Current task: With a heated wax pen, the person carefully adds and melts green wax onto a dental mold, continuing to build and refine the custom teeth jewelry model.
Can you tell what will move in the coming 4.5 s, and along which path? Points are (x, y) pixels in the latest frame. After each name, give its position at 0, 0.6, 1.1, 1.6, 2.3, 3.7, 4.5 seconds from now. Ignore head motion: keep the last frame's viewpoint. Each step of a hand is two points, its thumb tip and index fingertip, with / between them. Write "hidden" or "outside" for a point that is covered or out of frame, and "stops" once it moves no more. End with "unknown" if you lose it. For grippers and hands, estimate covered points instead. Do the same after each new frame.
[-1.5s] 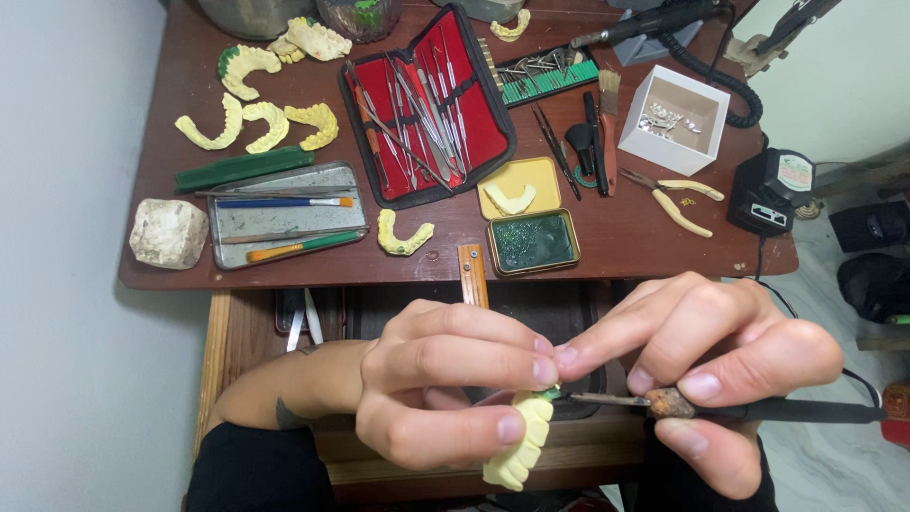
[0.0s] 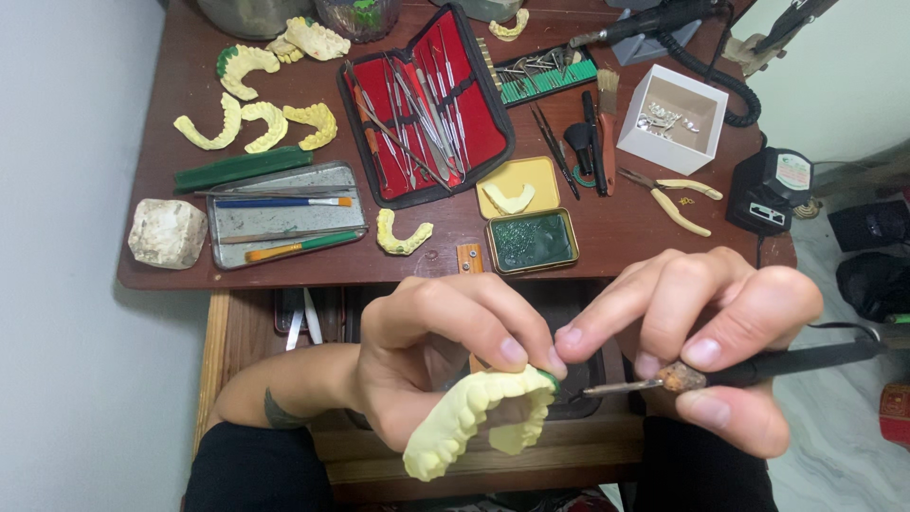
black heated wax pen: (732, 374) (727, 356) (727, 354) (728, 354) (729, 357) (731, 363) (732, 366)
green wax tooth cap: (549, 380) (551, 381) (552, 381) (552, 381) (553, 387) (553, 399) (555, 406)
left hand: (493, 423)/(514, 361) (495, 420)/(522, 355) (492, 419)/(524, 356) (485, 421)/(520, 357) (493, 420)/(522, 361) (494, 418)/(529, 376) (502, 421)/(529, 385)
right hand: (693, 388)/(709, 353) (688, 373)/(691, 343) (686, 373)/(693, 343) (684, 375)/(691, 344) (681, 374)/(691, 344) (684, 383)/(695, 348) (685, 388)/(692, 357)

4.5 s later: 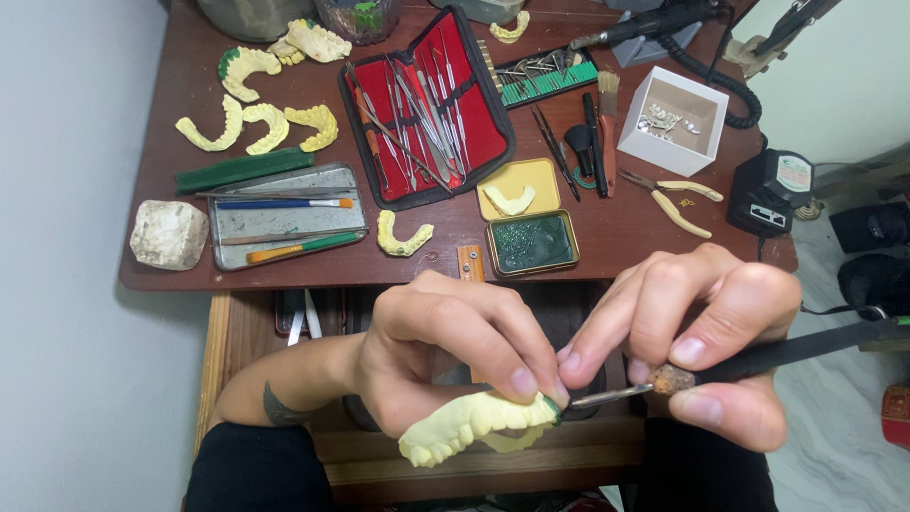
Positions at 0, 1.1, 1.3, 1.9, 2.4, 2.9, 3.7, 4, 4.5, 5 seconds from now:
yellow dental mold: (475, 420) (474, 433) (474, 435) (473, 440) (473, 445) (475, 449) (479, 484) stops
black heated wax pen: (729, 367) (726, 376) (725, 378) (726, 382) (726, 385) (727, 386) (725, 409) (718, 404) stops
green wax tooth cap: (553, 407) (550, 417) (550, 419) (548, 424) (548, 428) (549, 433) (548, 454) stops
left hand: (500, 422)/(528, 386) (517, 421)/(527, 405) (512, 422)/(526, 407) (510, 422)/(526, 412) (509, 420)/(529, 416) (509, 420)/(529, 422) (508, 461)/(529, 469) (503, 457)/(528, 465) (509, 452)/(527, 470) (512, 455)/(528, 468)
right hand: (683, 389)/(690, 359) (674, 402)/(686, 369) (674, 404)/(682, 370) (674, 409)/(679, 374) (675, 412)/(680, 377) (677, 413)/(684, 378) (677, 438)/(681, 409) (674, 431)/(677, 402) (666, 429)/(670, 400) (666, 429)/(673, 401)

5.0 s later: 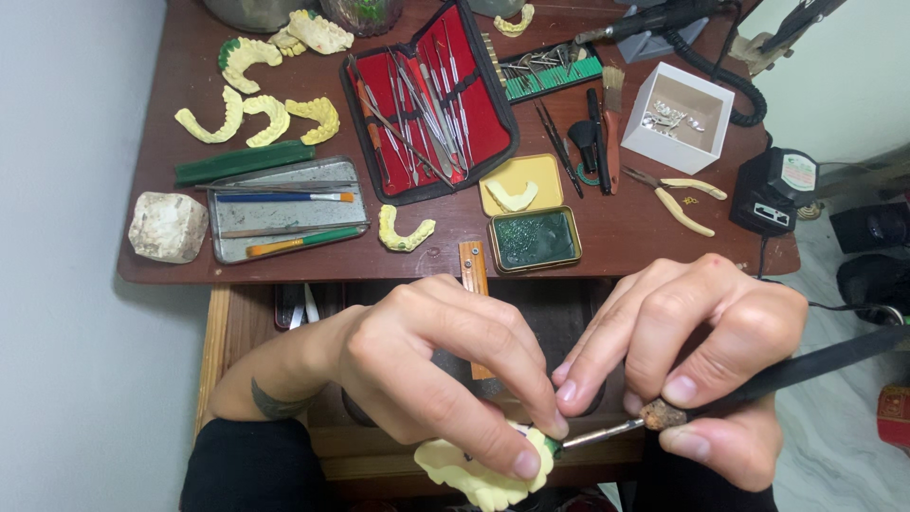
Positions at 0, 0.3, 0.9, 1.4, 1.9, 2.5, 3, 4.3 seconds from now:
left hand: (518, 452)/(535, 466) (509, 457)/(534, 465) (511, 452)/(535, 466) (511, 456)/(536, 464) (497, 454)/(533, 468) (498, 455)/(533, 467) (503, 456)/(534, 469) (496, 459)/(531, 471)

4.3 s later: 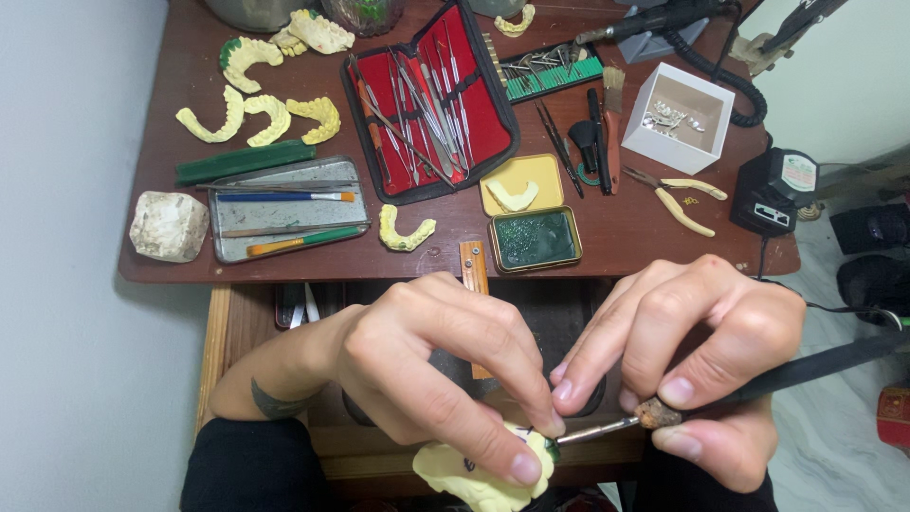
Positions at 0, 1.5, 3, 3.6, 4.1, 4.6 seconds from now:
yellow dental mold: (479, 481) (480, 482) (482, 483) (486, 483) (545, 438) (550, 405)
black heated wax pen: (721, 397) (723, 398) (724, 401) (730, 399) (785, 351) (790, 348)
green wax tooth cap: (550, 447) (551, 449) (553, 449) (554, 447) (574, 412) (572, 411)
left hand: (497, 457)/(533, 469) (508, 449)/(534, 467) (505, 447)/(534, 472) (517, 438)/(537, 469) (542, 463)/(552, 446) (568, 470)/(532, 446)
right hand: (670, 430)/(678, 397) (667, 432)/(676, 399) (675, 432)/(681, 403) (682, 428)/(684, 404) (746, 369)/(758, 338) (760, 367)/(764, 336)

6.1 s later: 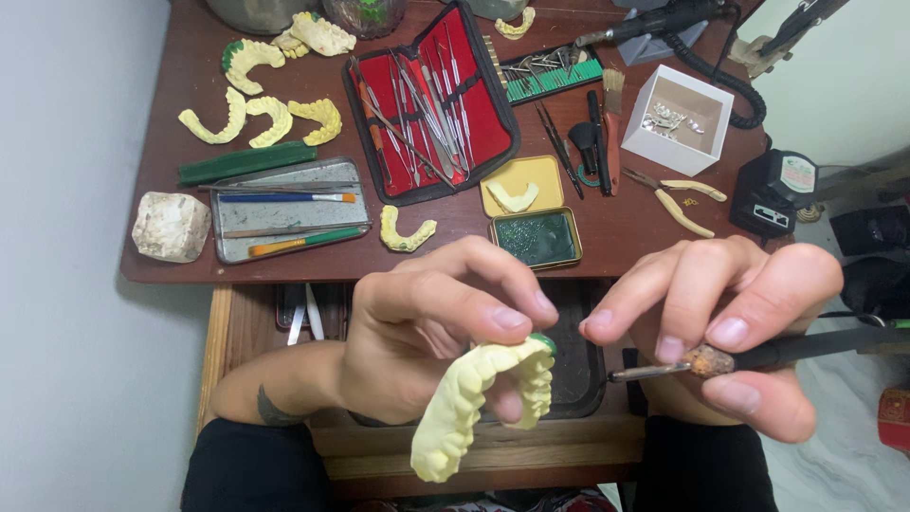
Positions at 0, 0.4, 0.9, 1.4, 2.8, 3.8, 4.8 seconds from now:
yellow dental mold: (472, 387) (479, 339) (482, 365) (531, 413) (534, 400) (569, 427) (558, 432)
black heated wax pen: (764, 353) (768, 350) (739, 303) (703, 324) (701, 328) (708, 327) (694, 294)
green wax tooth cap: (543, 343) (554, 339) (558, 346) (578, 351) (582, 347) (593, 342) (591, 344)
left hand: (517, 414)/(512, 331) (499, 383)/(532, 300) (511, 410)/(525, 315) (553, 407)/(557, 345) (561, 362)/(561, 349) (571, 397)/(590, 399) (556, 412)/(559, 409)
right hand: (723, 378)/(733, 335) (721, 367)/(739, 330) (742, 329)/(754, 276) (600, 365)/(650, 308) (592, 365)/(640, 305) (607, 346)/(654, 300) (609, 357)/(637, 283)

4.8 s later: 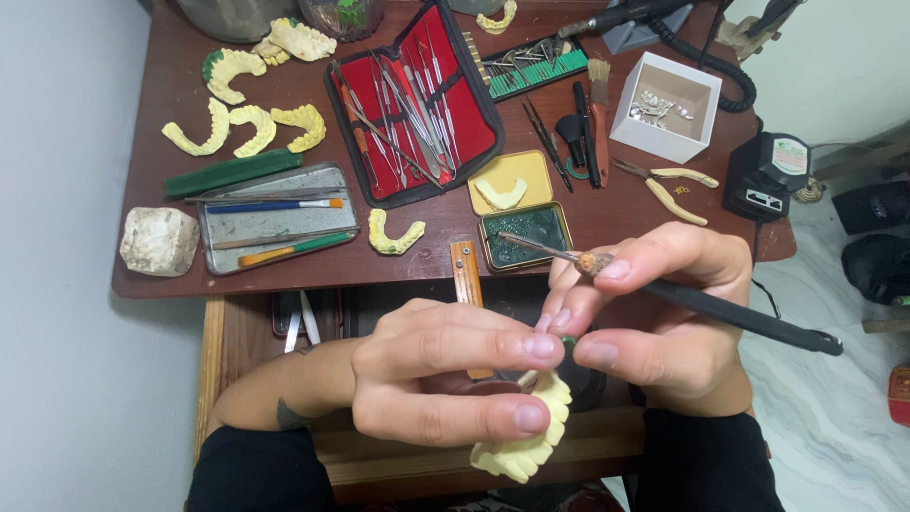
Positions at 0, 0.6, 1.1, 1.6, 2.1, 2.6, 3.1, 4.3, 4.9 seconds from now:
yellow dental mold: (535, 434) (497, 389) (516, 402) (514, 411) (512, 422) (494, 402) (498, 416) (528, 454) (492, 400)
black heated wax pen: (665, 289) (677, 345) (679, 372) (669, 359) (671, 359) (675, 353) (679, 379) (666, 406) (664, 336)
green wax tooth cap: (566, 343) (549, 339) (549, 361) (544, 365) (543, 371) (547, 360) (551, 383) (557, 421) (547, 354)
left hand: (533, 413)/(535, 411) (539, 393)/(507, 350) (549, 399)/(515, 368) (545, 410)/(517, 372) (537, 398)/(522, 381) (533, 402)/(519, 352) (516, 383)/(525, 381) (519, 448)/(533, 443) (521, 370)/(518, 349)
right hand: (586, 355)/(608, 279) (560, 348)/(625, 321) (566, 372)/(639, 362) (559, 368)/(617, 359) (559, 383)/(617, 359) (550, 375)/(616, 353) (554, 402)/(628, 387) (596, 441)/(609, 440) (561, 376)/(607, 326)

